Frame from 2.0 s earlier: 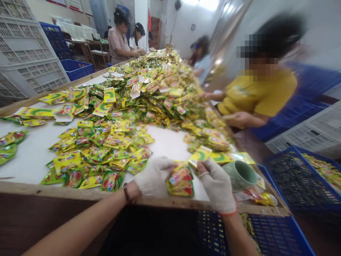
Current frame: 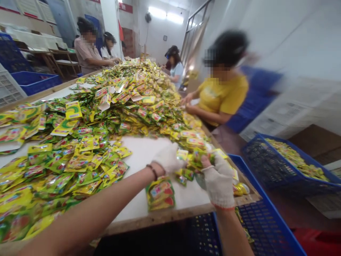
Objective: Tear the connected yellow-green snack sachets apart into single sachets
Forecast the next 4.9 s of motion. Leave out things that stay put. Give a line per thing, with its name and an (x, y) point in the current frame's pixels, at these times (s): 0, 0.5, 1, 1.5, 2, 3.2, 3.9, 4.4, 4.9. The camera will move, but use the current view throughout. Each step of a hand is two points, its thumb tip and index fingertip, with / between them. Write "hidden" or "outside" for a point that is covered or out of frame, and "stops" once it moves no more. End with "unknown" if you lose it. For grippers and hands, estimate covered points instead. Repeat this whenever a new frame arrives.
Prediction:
yellow-green snack pouch: hidden (151, 180) (127, 193) (126, 198) (125, 201) (124, 190) (122, 204) (122, 207) (122, 208)
bunch of small green sachets: (199, 161) (175, 173) (147, 187) (140, 194) (138, 201) (132, 188) hidden hidden hidden
left hand: (185, 162)/(179, 155) (155, 173)/(158, 167) (125, 201)/(127, 182) (122, 204)/(128, 183) (118, 205)/(130, 185) (123, 198)/(124, 178) (116, 199)/(120, 194) (116, 195)/(118, 197) (111, 203)/(119, 202)
right hand: (200, 156)/(199, 156) (175, 166)/(176, 167) (148, 182)/(151, 181) (140, 193)/(140, 197) (139, 203)/(135, 202) (134, 196)/(132, 185) (128, 196)/(123, 191) (128, 194)/(127, 201) (135, 200)/(127, 203)

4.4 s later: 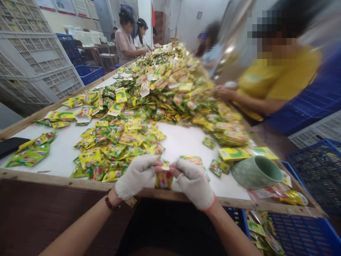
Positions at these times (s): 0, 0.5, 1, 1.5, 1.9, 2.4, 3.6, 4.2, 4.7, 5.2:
yellow-green snack pouch: (164, 176) (165, 177) (179, 145) (189, 145) stops
yellow-green snack pouch: hidden hidden hidden hidden hidden hidden hidden (174, 177) (177, 188) (177, 180)
bunch of small green sachets: hidden hidden (154, 151) (153, 155) (151, 151) (168, 159) (233, 182) (200, 185) (190, 188) hidden
left hand: (162, 166)/(163, 168) (159, 170)/(164, 171) (151, 153)/(152, 151) (155, 151)/(148, 154) (149, 152)/(141, 151) (167, 159)/(160, 157) unknown
right hand: (171, 167)/(170, 172) (178, 173)/(170, 174) (186, 144)/(186, 139) (165, 160)/(163, 157) (171, 154)/(174, 157) (172, 159)/(176, 159) (237, 180)/(231, 169) (199, 180)/(193, 166) (193, 184)/(187, 179) (187, 191)/(178, 188)

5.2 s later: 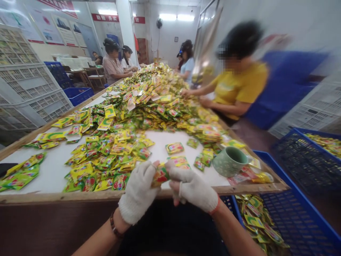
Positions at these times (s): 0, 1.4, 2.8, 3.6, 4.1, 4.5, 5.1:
yellow-green snack pouch: (160, 175) (150, 177) (172, 145) stops
bunch of small green sachets: hidden hidden (190, 142) (176, 142) (164, 151) (166, 148) (167, 151)
left hand: (155, 179)/(158, 163) (147, 165)/(149, 167) (147, 149)/(144, 151) (154, 143)/(155, 139) (160, 142)/(159, 147) (168, 149)/(166, 146) (169, 151)/(170, 148)
right hand: (169, 183)/(162, 183) (155, 165)/(156, 172) (191, 145)/(191, 141) (176, 142)/(174, 140) (169, 148)/(170, 153) (165, 151)/(165, 146) (205, 130)/(207, 129)

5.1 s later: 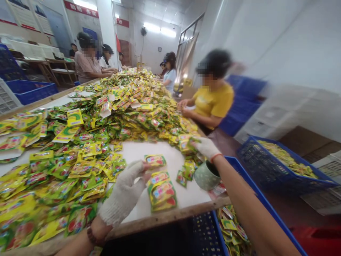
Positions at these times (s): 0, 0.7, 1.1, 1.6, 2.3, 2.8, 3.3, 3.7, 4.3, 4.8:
yellow-green snack pouch: (188, 142) (136, 194) (138, 197) (134, 193) (121, 205) (118, 207) (116, 210) (116, 210) (118, 207) (122, 201)
bunch of small green sachets: (148, 172) (154, 187) (150, 188) (147, 184) hidden hidden hidden hidden hidden hidden
left hand: (149, 173)/(151, 167) (132, 201)/(137, 180) (131, 205)/(137, 185) (130, 198)/(132, 179) (122, 197)/(113, 189) (117, 194)/(117, 182) (117, 192)/(117, 193) (111, 205)/(118, 198) (113, 203)/(118, 204) (123, 202)/(123, 189)
right hand: (188, 144)/(189, 142) (154, 184)/(150, 175) (152, 190)/(146, 188) (151, 185)/(146, 186) (139, 191)/(134, 183) (131, 191)/(127, 184) (126, 192)/(125, 195) (128, 199)/(125, 208) (128, 199)/(125, 207) (136, 195)/(132, 196)

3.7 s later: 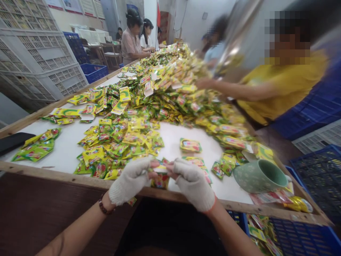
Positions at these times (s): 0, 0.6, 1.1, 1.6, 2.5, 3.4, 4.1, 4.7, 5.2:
yellow-green snack pouch: (160, 176) (162, 175) (164, 170) (200, 160) (201, 157) stops
yellow-green snack pouch: hidden hidden hidden hidden hidden hidden (230, 135) (174, 165) (176, 173)
bunch of small green sachets: hidden hidden (228, 162) (224, 162) (225, 155) (191, 159) (189, 154) (202, 157) (191, 170)
left hand: (155, 171)/(160, 166) (157, 169)/(160, 172) (164, 171)/(163, 161) (199, 158)/(199, 156) (158, 150)/(153, 145) (190, 164)/(187, 158) (192, 159)/(194, 155) (173, 168)/(172, 154) (170, 175)/(173, 163)
right hand: (170, 170)/(166, 176) (169, 170)/(166, 176) (176, 169)/(172, 169) (229, 168)/(222, 160) (221, 158)/(224, 151) (191, 162)/(190, 151) (231, 136)/(231, 137) (206, 151)/(206, 151) (194, 160)/(195, 171)

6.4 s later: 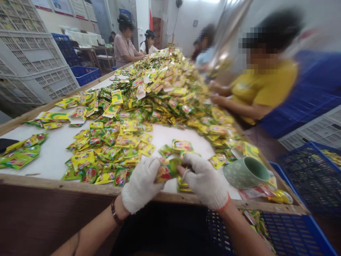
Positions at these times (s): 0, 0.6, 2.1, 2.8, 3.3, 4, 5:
yellow-green snack pouch: (164, 171) (163, 166) (159, 165) (148, 173) (151, 175) stops
left hand: (161, 176)/(164, 160) (158, 172)/(159, 157) (156, 170)/(159, 155) (146, 170)/(142, 160) (151, 166)/(148, 165) (150, 163)/(151, 165) (144, 176)/(153, 172)
right hand: (180, 167)/(181, 171) (179, 165)/(173, 167) (164, 174)/(158, 168) (155, 167)/(154, 159) (161, 163)/(159, 154) (154, 166)/(154, 166) (167, 182)/(155, 180)

